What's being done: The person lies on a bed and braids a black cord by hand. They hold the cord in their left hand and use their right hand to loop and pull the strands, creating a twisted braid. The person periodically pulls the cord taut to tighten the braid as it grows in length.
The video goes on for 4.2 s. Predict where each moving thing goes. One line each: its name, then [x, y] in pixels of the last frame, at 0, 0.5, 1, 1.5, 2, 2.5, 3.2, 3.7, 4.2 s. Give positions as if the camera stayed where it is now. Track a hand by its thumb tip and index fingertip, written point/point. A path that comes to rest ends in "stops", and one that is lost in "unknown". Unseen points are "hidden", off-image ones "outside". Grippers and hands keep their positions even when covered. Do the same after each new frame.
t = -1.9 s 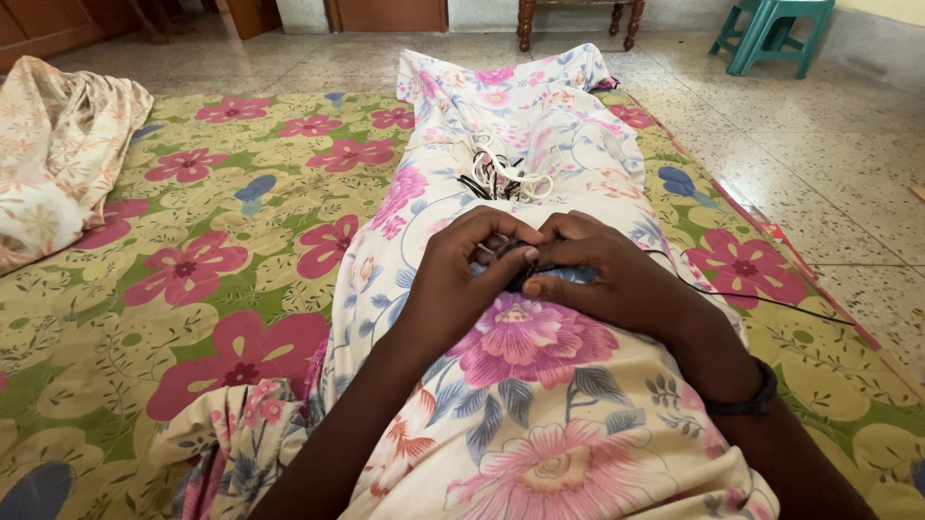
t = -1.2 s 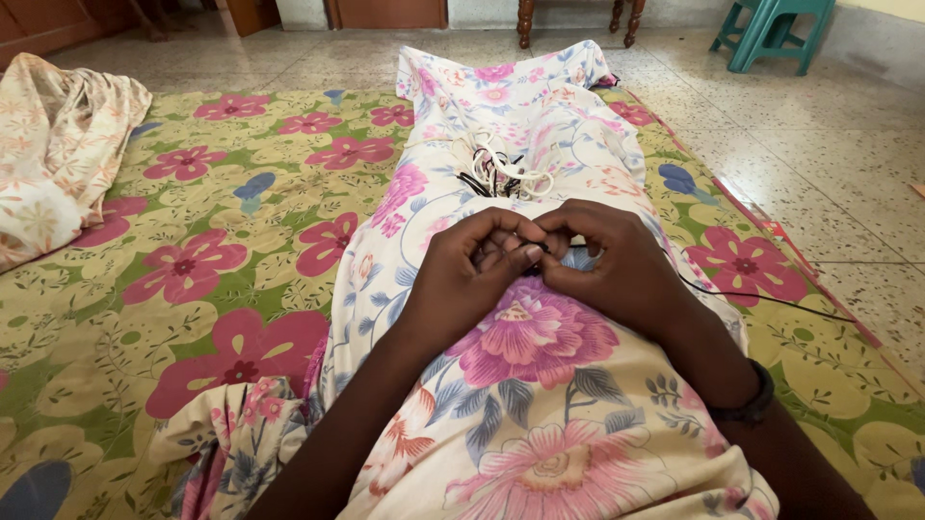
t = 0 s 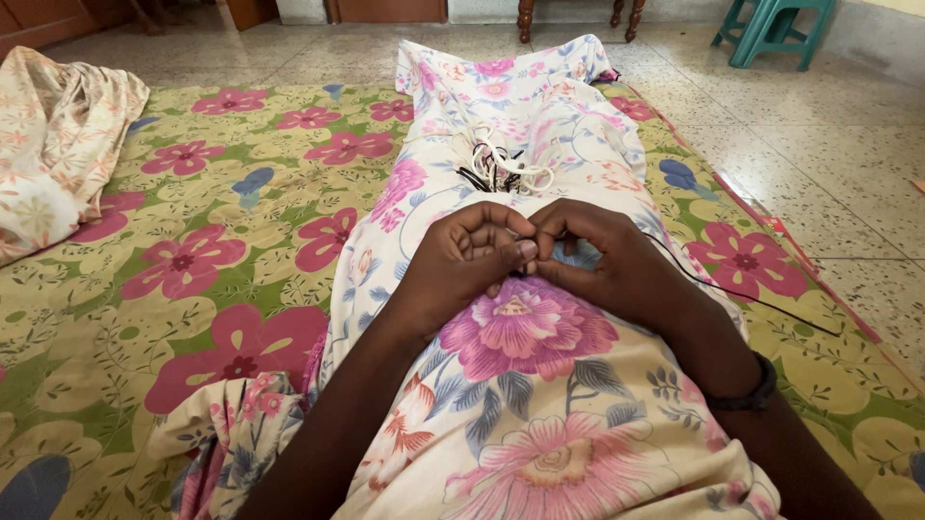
left hand: [524, 247]/[528, 233] [525, 249]/[520, 235] [530, 253]/[532, 238] [538, 257]/[542, 237] [534, 256]/[537, 244] [536, 256]/[541, 249] [536, 263]/[538, 257] stops
right hand: [537, 273]/[546, 255] [530, 285]/[544, 258] [548, 263]/[553, 247] [559, 240]/[567, 224] [545, 250]/[558, 242] [554, 237]/[577, 230] [558, 227]/[580, 238] [563, 207]/[580, 243] [559, 207]/[569, 241]

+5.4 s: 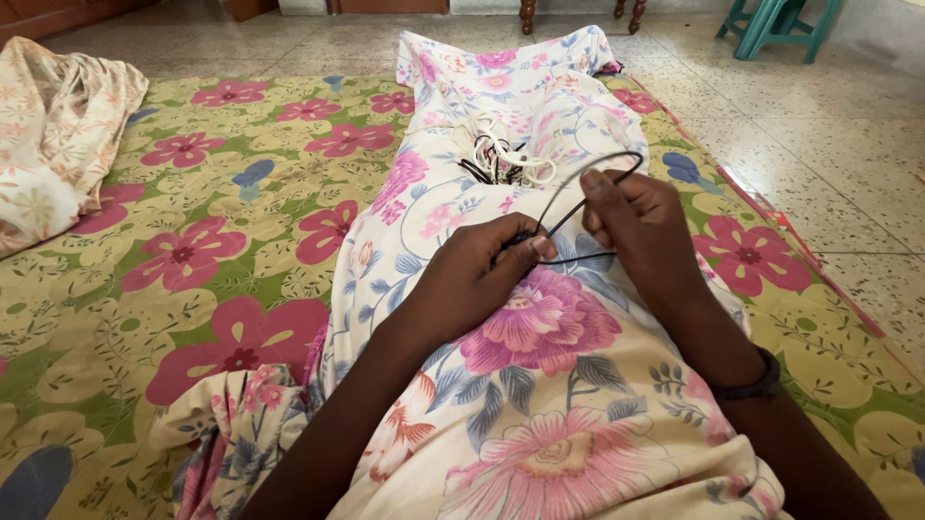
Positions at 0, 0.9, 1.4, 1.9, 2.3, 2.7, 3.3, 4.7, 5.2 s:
right hand: [589, 182]/[591, 231] [597, 168]/[592, 219] [595, 171]/[591, 219] [591, 173]/[585, 209] [595, 171]/[591, 222] [575, 189]/[578, 233] [583, 174]/[583, 222] [551, 239]/[533, 222] [561, 230]/[547, 217]

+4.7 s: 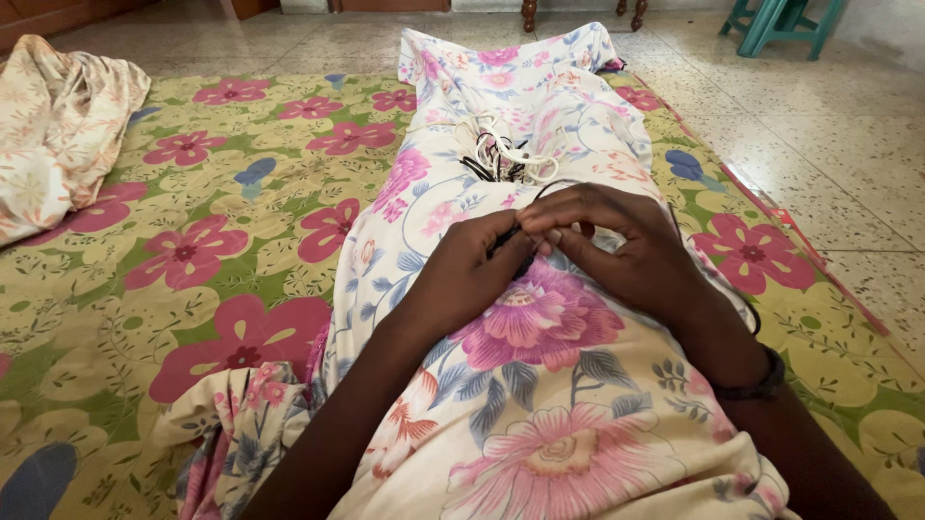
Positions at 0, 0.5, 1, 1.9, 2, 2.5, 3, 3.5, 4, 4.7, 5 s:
black braided cord: [515, 235] [525, 236] [535, 241] [543, 243] [541, 237] [529, 219] [531, 220] [540, 219] [545, 216] [543, 210] [540, 203]
left hand: [533, 240]/[539, 253] [540, 249]/[553, 257] [537, 238]/[550, 219] [539, 238]/[545, 214] [532, 227]/[539, 204] [523, 211]/[515, 193] [523, 215]/[520, 194] [520, 216]/[523, 195] [526, 218]/[529, 197] [516, 200]/[517, 182] [507, 205]/[514, 185]
right hand: [551, 238]/[533, 222] [561, 230]/[547, 216] [573, 213]/[563, 202] [558, 240]/[551, 226] [557, 246]/[553, 231] [555, 239]/[544, 226] [545, 262]/[555, 234] [565, 227]/[550, 226] [583, 204]/[587, 176] [592, 199]/[572, 179] [580, 196]/[583, 190]

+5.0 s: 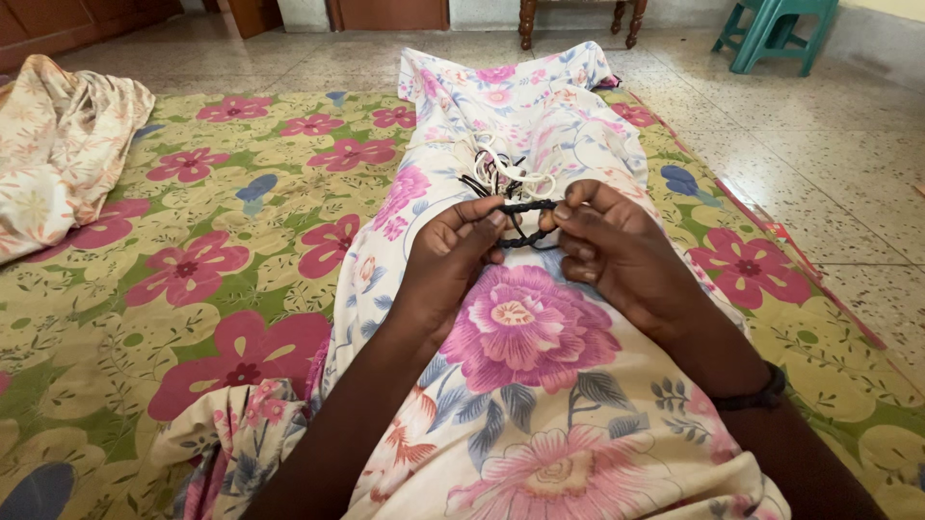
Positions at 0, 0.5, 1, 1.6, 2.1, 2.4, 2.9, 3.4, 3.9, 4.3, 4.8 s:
black braided cord: [529, 222] [521, 236] [521, 238] [528, 230] [519, 226] [514, 229] [490, 228] [489, 233] stops
left hand: [496, 224]/[503, 204] [498, 237]/[509, 220] [501, 239]/[508, 223] [503, 231]/[516, 210] [480, 215]/[497, 199] [495, 231]/[481, 213] [497, 231]/[461, 209] [507, 230]/[480, 209] [505, 230]/[480, 213] [498, 233]/[482, 210] [495, 230]/[481, 210]
right hand: [567, 216]/[571, 209] [551, 236]/[535, 235] [533, 263]/[533, 256] [557, 234]/[547, 242] [565, 228]/[551, 225] [570, 227]/[553, 239] [526, 288]/[538, 275] [559, 263]/[560, 268] [574, 218]/[577, 251] [615, 183]/[613, 217] [625, 177]/[633, 215]

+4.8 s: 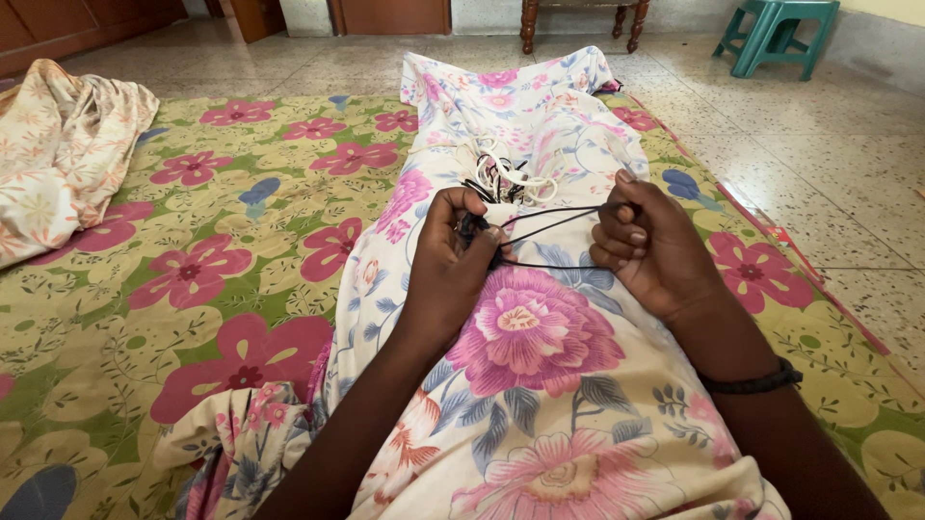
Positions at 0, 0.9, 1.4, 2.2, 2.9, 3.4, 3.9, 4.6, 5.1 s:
black braided cord: [486, 234] [483, 233] [476, 230] [499, 245] [518, 241] [524, 257] [539, 262] [533, 254] [534, 243]
left hand: [497, 230]/[483, 211] [500, 233]/[486, 211] [496, 233]/[480, 208] [497, 223]/[491, 213] [503, 226]/[518, 217] [530, 241]/[529, 256] [538, 251]/[541, 267] [545, 268]/[544, 257] [537, 254]/[545, 236]
right hand: [627, 178]/[634, 216] [733, 139]/[719, 203] [803, 128]/[799, 187] [522, 297]/[528, 242] [550, 241]/[550, 238] [549, 242]/[565, 239] [555, 228]/[579, 237] [554, 248]/[549, 269] [557, 239]/[558, 239]

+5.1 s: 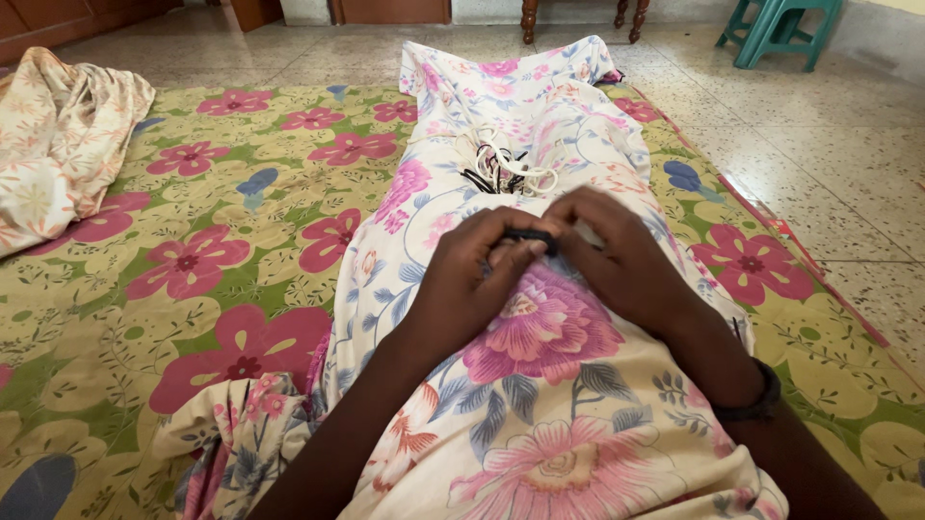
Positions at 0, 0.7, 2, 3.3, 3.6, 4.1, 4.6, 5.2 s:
black braided cord: [532, 237] [529, 225] [523, 238] [541, 270] [543, 264] [546, 266] [548, 270] [557, 273]
left hand: [535, 249]/[543, 230] [524, 239]/[529, 226] [511, 226]/[516, 214] [538, 257]/[548, 250] [543, 262]/[558, 241] [542, 256]/[556, 237] [545, 264]/[555, 252] [558, 262]/[567, 253]
right hand: [555, 232]/[557, 233] [550, 241]/[554, 225] [543, 252]/[552, 226] [545, 247]/[559, 230] [554, 237]/[568, 220] [565, 236]/[574, 219] [639, 171]/[633, 236] [718, 150]/[687, 227]

